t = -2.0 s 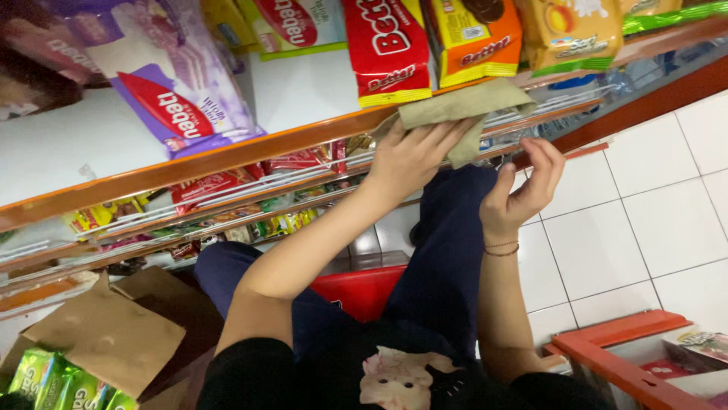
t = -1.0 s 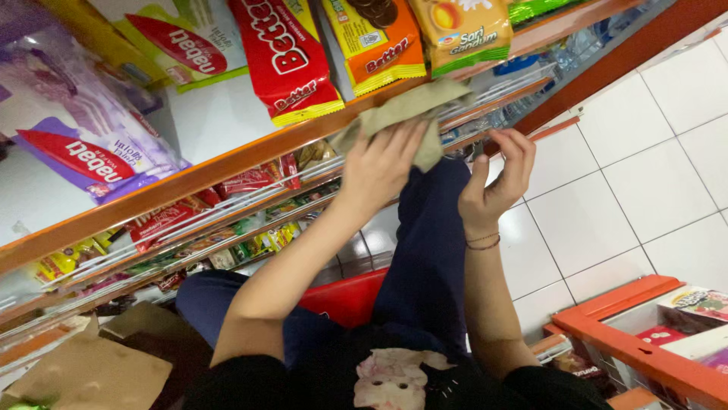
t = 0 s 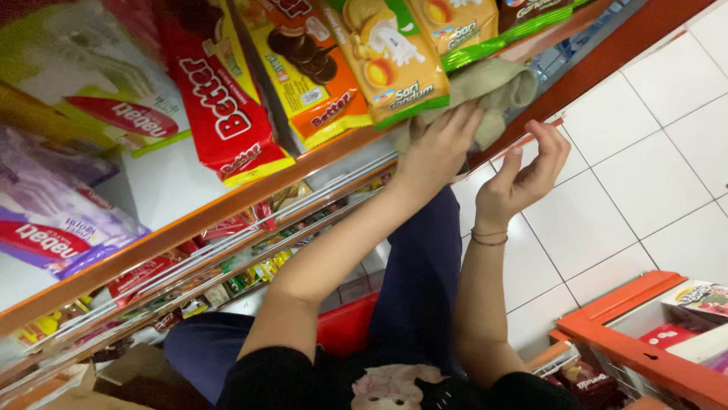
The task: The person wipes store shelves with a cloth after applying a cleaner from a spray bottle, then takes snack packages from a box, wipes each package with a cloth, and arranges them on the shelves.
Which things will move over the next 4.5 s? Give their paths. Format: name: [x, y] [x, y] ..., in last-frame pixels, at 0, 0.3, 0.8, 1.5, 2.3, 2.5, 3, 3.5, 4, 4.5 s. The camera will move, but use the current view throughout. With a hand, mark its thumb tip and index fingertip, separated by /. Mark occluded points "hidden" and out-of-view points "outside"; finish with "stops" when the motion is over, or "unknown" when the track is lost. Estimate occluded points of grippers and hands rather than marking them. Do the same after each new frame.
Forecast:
olive green cloth: [478, 93] [569, 63] [455, 109] [452, 116] [577, 61] [484, 99] [418, 115] [375, 135] [277, 160] [104, 262]
left hand: [463, 137]/[473, 105] [535, 103]/[569, 62] [445, 144]/[456, 111] [446, 147]/[459, 110] [542, 106]/[571, 60] [466, 144]/[482, 107] [424, 137]/[431, 104] [376, 168]/[380, 138] [317, 177]/[280, 151] [142, 241]/[65, 259]
right hand: [517, 144]/[529, 125] [546, 155]/[559, 138] [544, 152]/[556, 134] [554, 150]/[566, 132] [545, 152]/[557, 134] [538, 151]/[548, 132] [495, 148]/[503, 130] [441, 157]/[447, 138] [330, 192]/[325, 173] [228, 229]/[206, 203]

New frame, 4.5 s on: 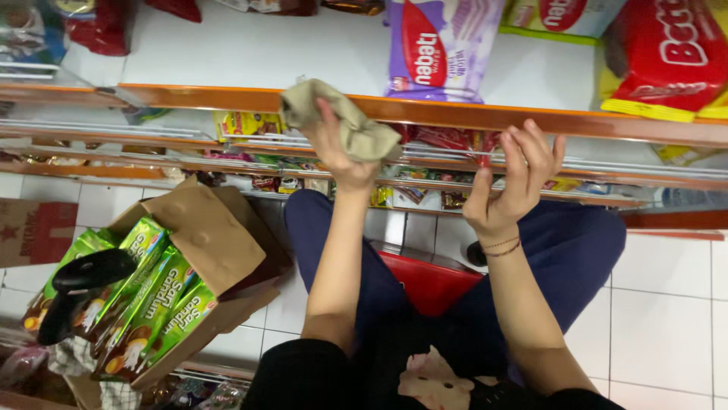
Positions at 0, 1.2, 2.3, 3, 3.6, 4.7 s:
olive green cloth: [341, 121] [154, 102] [262, 152] [324, 165] [299, 143] [345, 170]
left hand: [377, 125]/[323, 97] [190, 98]/[135, 83] [276, 151]/[250, 149] [347, 171]/[317, 152] [331, 150]/[291, 130] [366, 184]/[345, 156]
right hand: [485, 168]/[504, 134] [299, 143]/[286, 91] [331, 202]/[313, 172] [346, 197]/[332, 167] [367, 196]/[358, 169] [458, 198]/[464, 178]

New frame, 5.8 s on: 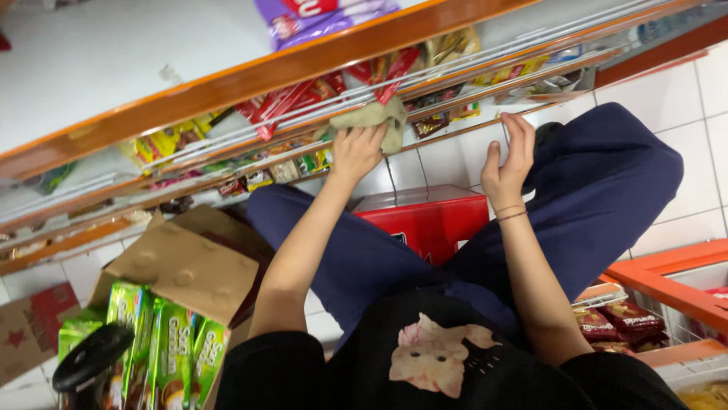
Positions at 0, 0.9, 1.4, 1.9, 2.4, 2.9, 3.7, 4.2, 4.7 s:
olive green cloth: [373, 121] [445, 106] [574, 86] [490, 108] [492, 90] [597, 79] [626, 95] [629, 88] [468, 120]
left hand: [376, 146]/[385, 122] [439, 119]/[460, 100] [545, 104]/[578, 90] [470, 133]/[480, 110] [485, 118]/[494, 98] [562, 110]/[595, 83] [587, 124]/[611, 98] [590, 120]/[613, 95] [454, 145]/[470, 125]
right hand: [497, 144]/[503, 117] [489, 129]/[488, 116] [554, 149]/[552, 138] [543, 147]/[540, 136] [528, 156]/[526, 142] [577, 149]/[576, 137] [612, 161]/[610, 149] [614, 161]/[613, 150] [547, 126]/[562, 93]

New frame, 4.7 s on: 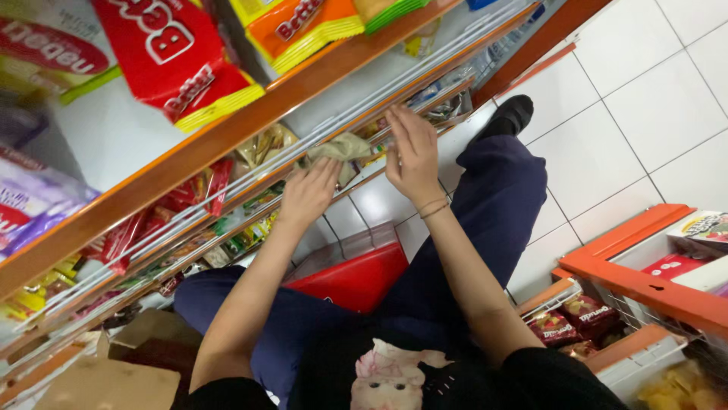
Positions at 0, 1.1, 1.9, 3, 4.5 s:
olive green cloth: [336, 154] [351, 132] [519, 57] [320, 145] [48, 334]
left hand: [331, 181]/[338, 158] [378, 156]/[385, 118] [513, 88]/[529, 56] [351, 163]/[360, 142] [165, 266]/[158, 261]
right hand: [396, 146]/[390, 115] [431, 146]/[429, 117] [493, 154]/[502, 135] [414, 141]/[410, 125] [210, 249]/[185, 247]

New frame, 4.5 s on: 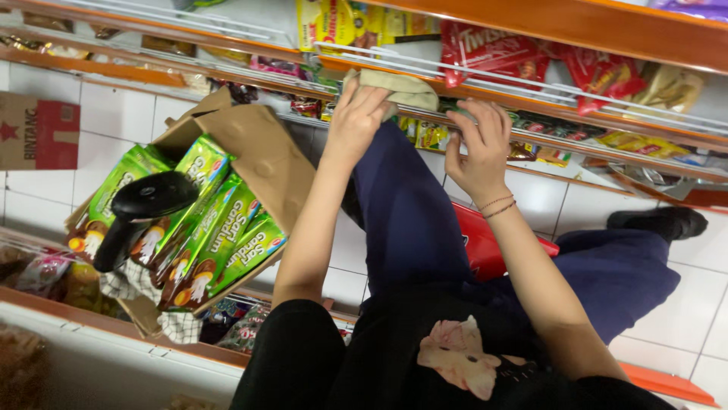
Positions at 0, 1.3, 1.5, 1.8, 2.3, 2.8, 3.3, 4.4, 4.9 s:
olive green cloth: [392, 91] [298, 160] [253, 195] [213, 232] [214, 250] [225, 242] stops
white checkered cloth: [148, 294] [148, 294] [148, 294] [148, 294] [148, 294] [124, 287] [144, 323] [385, 51] outside
left hand: [385, 111]/[386, 102] [291, 156]/[279, 126] [236, 197]/[229, 165] [209, 235]/[168, 224] [171, 293]/[146, 291] [164, 311]/[147, 305] [157, 341]/[155, 324] [423, 87]/[376, 38] [432, 22]/outside
right hand: [455, 137]/[452, 117] [327, 138]/[312, 103] [279, 181]/[264, 161] [242, 205]/[236, 182] [242, 224]/[213, 196] [212, 275]/[182, 267] [142, 330]/[123, 266] [485, 119]/[503, 63] [552, 71]/outside

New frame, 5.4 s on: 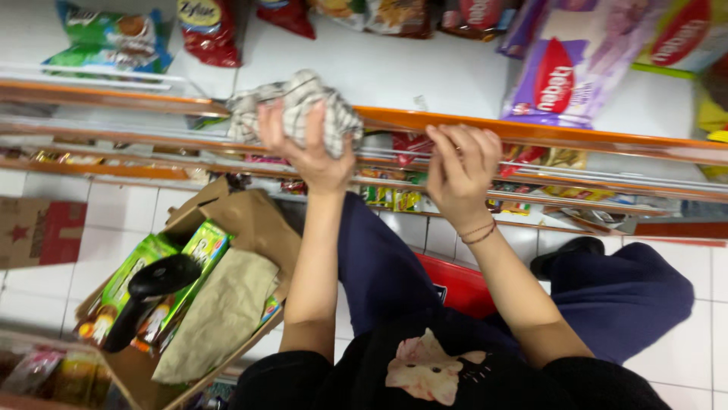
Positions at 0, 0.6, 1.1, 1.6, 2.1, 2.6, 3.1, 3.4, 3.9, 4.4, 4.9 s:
white checkered cloth: [296, 112] [278, 126] [239, 130] [360, 135] [379, 126] [524, 144] [594, 151] [523, 147] [538, 159] [584, 177] [598, 153]
left hand: [349, 127]/[321, 103] [316, 141]/[328, 110] [270, 150]/[266, 110] [377, 151]/[402, 132] [400, 141]/[419, 118] [545, 163]/[584, 146] [617, 176]/[660, 167] [545, 186]/[554, 184] [569, 186]/[591, 182] [578, 220]/[628, 201] [599, 172]/[645, 149]
right hand: [439, 148]/[431, 129] [436, 164]/[427, 142] [434, 168]/[425, 149] [431, 175]/[425, 153] [452, 173]/[449, 150] [582, 210]/[592, 196] [627, 219]/[640, 206] [635, 215]/[650, 204] [641, 220]/[656, 208] [608, 180]/[641, 156] [626, 201]/[658, 171]

